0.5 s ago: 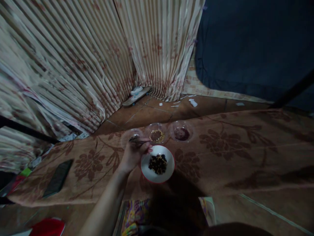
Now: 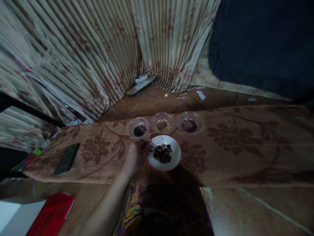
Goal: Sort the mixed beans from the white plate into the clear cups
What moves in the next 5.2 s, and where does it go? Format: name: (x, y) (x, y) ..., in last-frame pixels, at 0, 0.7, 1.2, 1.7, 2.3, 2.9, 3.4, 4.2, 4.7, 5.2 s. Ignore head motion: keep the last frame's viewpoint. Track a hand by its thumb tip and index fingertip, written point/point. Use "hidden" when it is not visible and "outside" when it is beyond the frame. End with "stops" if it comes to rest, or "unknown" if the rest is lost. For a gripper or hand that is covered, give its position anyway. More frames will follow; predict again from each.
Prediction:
metal tweezers: (146, 144) (149, 144) (151, 146) (152, 149) (151, 148) (173, 117) (164, 124) (157, 143) stops
left hand: (153, 144)/(154, 144) (155, 144)/(156, 143) (155, 146)/(156, 144) (156, 149)/(158, 147) (155, 148)/(156, 147) (182, 116)/(182, 118) (173, 125)/(172, 126) (165, 143)/(163, 143) stops

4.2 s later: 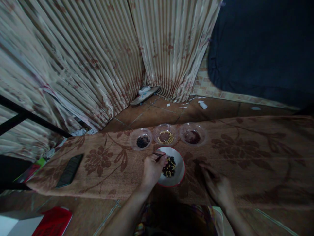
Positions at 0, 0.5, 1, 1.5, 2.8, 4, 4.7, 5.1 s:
metal tweezers: (160, 155) (161, 157) (161, 157) (161, 157) (161, 157) (127, 146) (160, 156) (162, 156)
left hand: (168, 155)/(166, 155) (168, 158)/(168, 157) (168, 158)/(168, 157) (167, 157)/(167, 157) (167, 157)/(167, 158) (135, 144)/(134, 144) (165, 157)/(166, 156) (166, 158)/(167, 157)

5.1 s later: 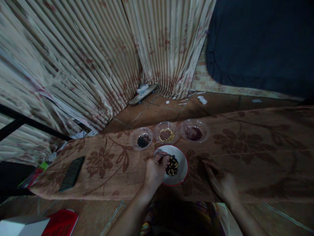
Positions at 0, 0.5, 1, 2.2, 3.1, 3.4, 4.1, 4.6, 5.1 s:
metal tweezers: (163, 155) (163, 155) (164, 154) (152, 150) (138, 153) (153, 159) (161, 157) (165, 157) (165, 157)
left hand: (168, 156)/(169, 155) (168, 156)/(169, 155) (168, 156)/(170, 155) (157, 149)/(156, 150) (149, 150)/(149, 151) (163, 158)/(164, 157) (166, 159)/(167, 158) (170, 158)/(172, 157) (170, 158)/(172, 157)

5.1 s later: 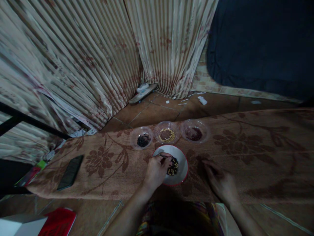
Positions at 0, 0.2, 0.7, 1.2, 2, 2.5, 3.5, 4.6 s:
metal tweezers: (165, 157) (165, 157) (165, 156) (138, 146) (144, 152) (161, 154) (164, 158) (164, 157)
left hand: (170, 158)/(172, 157) (170, 158)/(172, 157) (169, 158)/(171, 157) (149, 145)/(148, 145) (150, 152)/(151, 150) (167, 156)/(169, 157) (168, 160)/(170, 159) (167, 159)/(170, 160)

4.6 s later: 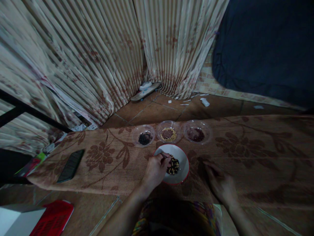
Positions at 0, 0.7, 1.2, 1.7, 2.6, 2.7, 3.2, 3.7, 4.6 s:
metal tweezers: (165, 156) (166, 156) (139, 141) (129, 139) (163, 152) stops
left hand: (169, 158)/(171, 159) (169, 159)/(172, 159) (149, 141)/(149, 144) (137, 137)/(136, 137) (168, 155)/(169, 154) stops

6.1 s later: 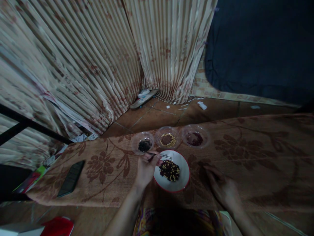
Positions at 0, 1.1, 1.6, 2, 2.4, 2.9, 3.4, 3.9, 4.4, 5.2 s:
metal tweezers: (158, 155) (149, 138) (156, 156) (157, 158) (160, 159) (161, 159) (161, 159) (161, 159) (159, 159) (151, 137)
left hand: (161, 154)/(160, 155) (155, 135)/(154, 139) (161, 156)/(160, 156) (162, 159)/(163, 158) (164, 160)/(166, 159) (165, 161)/(167, 160) (164, 160)/(166, 160) (164, 160)/(166, 161) (163, 160)/(165, 160) (157, 138)/(158, 138)
right hand: (208, 171)/(203, 168) (201, 174)/(197, 172) (198, 175)/(195, 173) stops

